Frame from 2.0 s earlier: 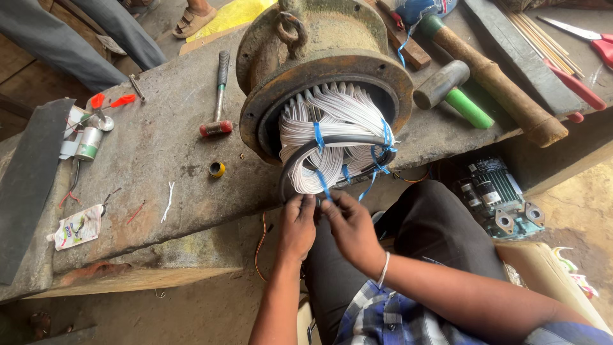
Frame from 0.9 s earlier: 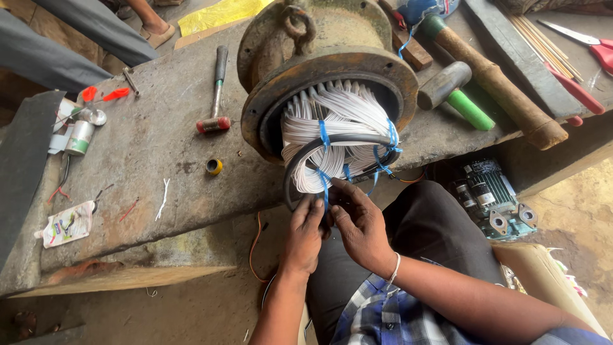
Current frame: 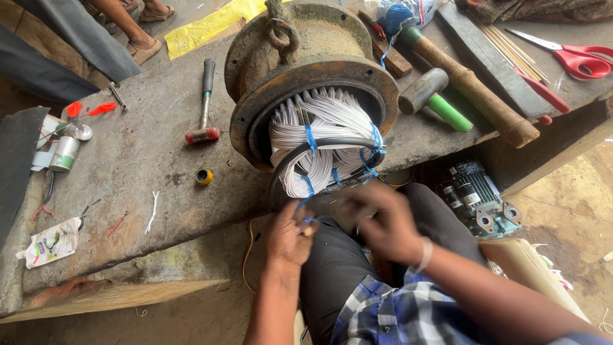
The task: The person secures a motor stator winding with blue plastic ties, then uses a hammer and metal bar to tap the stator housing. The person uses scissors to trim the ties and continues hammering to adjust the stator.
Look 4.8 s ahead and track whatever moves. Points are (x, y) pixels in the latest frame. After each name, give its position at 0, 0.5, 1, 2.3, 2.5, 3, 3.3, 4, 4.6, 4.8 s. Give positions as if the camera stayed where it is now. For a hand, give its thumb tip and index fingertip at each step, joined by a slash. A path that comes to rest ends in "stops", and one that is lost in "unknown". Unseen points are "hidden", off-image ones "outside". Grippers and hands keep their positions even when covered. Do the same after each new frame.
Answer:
green-handled hammer: (434, 101) (433, 96) (380, 269) (370, 222) (342, 205) (379, 221) (338, 188) (360, 263) (348, 251) (360, 221)
blue plastic tie strip: (306, 206) (308, 205) (306, 207) (309, 214) (306, 221) (309, 211) stops
left hand: (297, 201)/(300, 206) (292, 197)/(298, 198) (293, 203)/(298, 195) (294, 218)/(300, 217) (297, 221)/(302, 215) (299, 220)/(306, 214) (299, 221)/(306, 217) (300, 223)/(307, 221) (294, 219)/(305, 218) (294, 221)/(305, 221)
right hand: (361, 214)/(342, 189) (427, 105)/(452, 89) (346, 258)/(356, 243) (343, 234)/(340, 237) (346, 234)/(352, 248) (365, 220)/(351, 231) (345, 221)/(344, 229) (332, 242)/(328, 227) (369, 255)/(357, 230) (383, 222)/(368, 199)

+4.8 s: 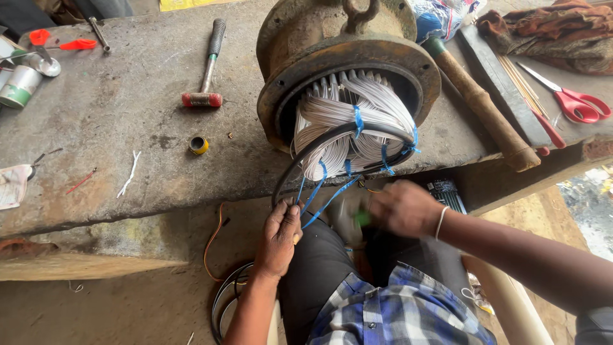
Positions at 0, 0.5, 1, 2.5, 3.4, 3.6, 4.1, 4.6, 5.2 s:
green-handled hammer: (354, 218) (350, 243) (362, 240) (458, 152) (451, 104) stops
blue plastic tie strip: (314, 199) (317, 198) (318, 194) (312, 197) (334, 186) (334, 198) (324, 188) (326, 183) (339, 208)
left hand: (294, 208)/(303, 210) (300, 205)/(307, 218) (300, 203)/(305, 208) (300, 214)/(306, 220) (315, 203)/(326, 204) (319, 193)/(331, 196) (319, 201)/(331, 205) (313, 211)/(323, 215) (340, 211)/(348, 221)
right hand: (377, 223)/(366, 198) (367, 250)/(366, 223) (365, 239)/(368, 211) (433, 173)/(444, 163) (345, 205)/(344, 217) (347, 231)/(344, 239) (344, 209)/(340, 208) (335, 192)/(329, 193) (326, 200)/(321, 196)

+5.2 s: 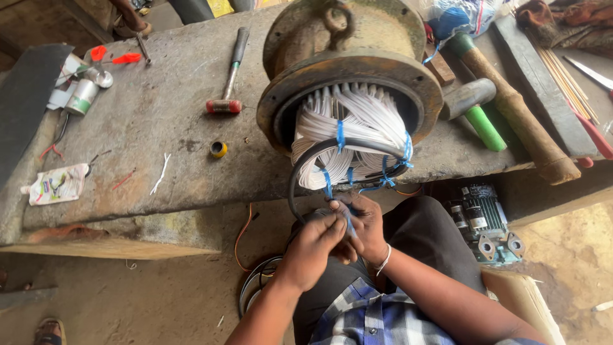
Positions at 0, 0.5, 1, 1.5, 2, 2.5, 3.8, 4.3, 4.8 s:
blue plastic tie strip: (345, 215) (325, 180) (324, 196) (327, 198) (335, 191) (335, 193) (333, 197) (334, 205) (341, 206)
left hand: (341, 219)/(350, 229) (327, 207)/(323, 198) (312, 218)/(311, 214) (327, 214)/(330, 224) (332, 199)/(338, 195) (329, 211)/(338, 201) (327, 217)/(321, 188) (308, 188)/(312, 181) (304, 159)/(295, 158)
right hand: (334, 205)/(330, 201) (335, 205)/(333, 202) (330, 206)/(323, 202) (341, 218)/(333, 194) (332, 217)/(330, 205) (348, 217)/(350, 208) (333, 212)/(335, 202) (335, 215)/(347, 218) (348, 225)/(371, 240)

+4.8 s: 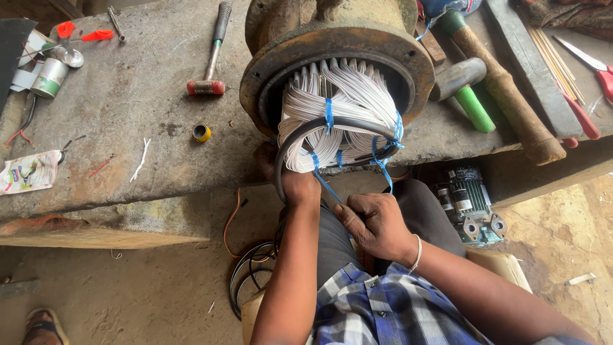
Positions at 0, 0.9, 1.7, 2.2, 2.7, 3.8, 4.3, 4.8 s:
red-handled scissors: (600, 69) (600, 69) (600, 69) outside hidden (401, 215) (609, 122) (583, 84)
blue plastic tie strip: (329, 190) (355, 204) (346, 190) (352, 196) (352, 210) (362, 223) (388, 222) (386, 221)
left hand: (291, 142)/(282, 141) (284, 171)/(294, 162) (316, 176)/(315, 169) (322, 180)/(330, 182) (324, 184)/(330, 177) (335, 196)/(341, 201) (355, 215)/(359, 214) (368, 232)/(372, 226)
right hand: (337, 209)/(360, 223) (454, 305)/(434, 283) (590, 104)/(588, 104) outside unknown

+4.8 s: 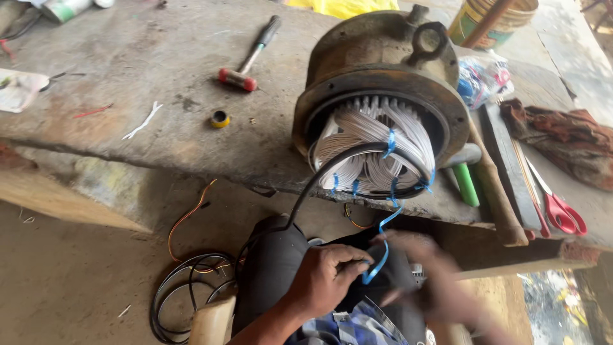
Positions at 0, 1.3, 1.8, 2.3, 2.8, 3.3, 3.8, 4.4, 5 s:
blue plastic tie strip: (382, 257) (384, 231) (389, 232) (402, 230) (402, 235) (377, 170) (383, 182) (392, 197) (302, 190)
black power cable: (316, 176) (413, 18) (358, 21) stops
left hand: (363, 263)/(366, 258) (405, 4)/(397, 2) (277, 148)/(277, 132) (352, 193)/(317, 150) (342, 183)/(319, 147) (358, 146)/(343, 133) (354, 147)/(338, 155) (309, 141)/(326, 123) (276, 220)/(284, 208)
right hand: (410, 277)/(407, 233) (363, 254)/(368, 254) (367, 249)/(371, 252) (366, 240)/(370, 241) (368, 243)/(367, 235) (377, 182)/(369, 171) (360, 162)/(353, 168) (346, 155)/(339, 146) (343, 219)/(343, 193)

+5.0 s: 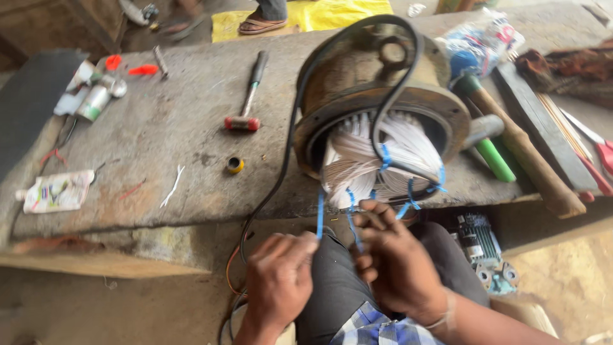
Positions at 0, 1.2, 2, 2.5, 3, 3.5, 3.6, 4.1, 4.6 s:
green-handled hammer: (485, 143) (485, 143) (485, 143) (485, 143) (485, 143) (488, 138) (503, 165) (409, 206) (434, 252)
blue plastic tie strip: (321, 216) (402, 210) (313, 157) (345, 193) (362, 230) (354, 233) (353, 231) (345, 230) (344, 230)
left hand: (305, 251)/(309, 237) (302, 158)/(306, 150) (296, 149)/(297, 150) (322, 200)/(317, 194) (327, 212)/(334, 224) (322, 210)/(334, 220) (322, 210)/(332, 220) (324, 209)/(335, 207) (326, 209)/(332, 213)
right hand: (367, 235)/(362, 207) (332, 183)/(336, 180) (341, 184)/(349, 188) (345, 220)/(353, 226) (387, 250)/(376, 236) (493, 163)/(506, 147) (529, 195)/(525, 171) (455, 230)/(456, 215) (447, 249)/(456, 233)

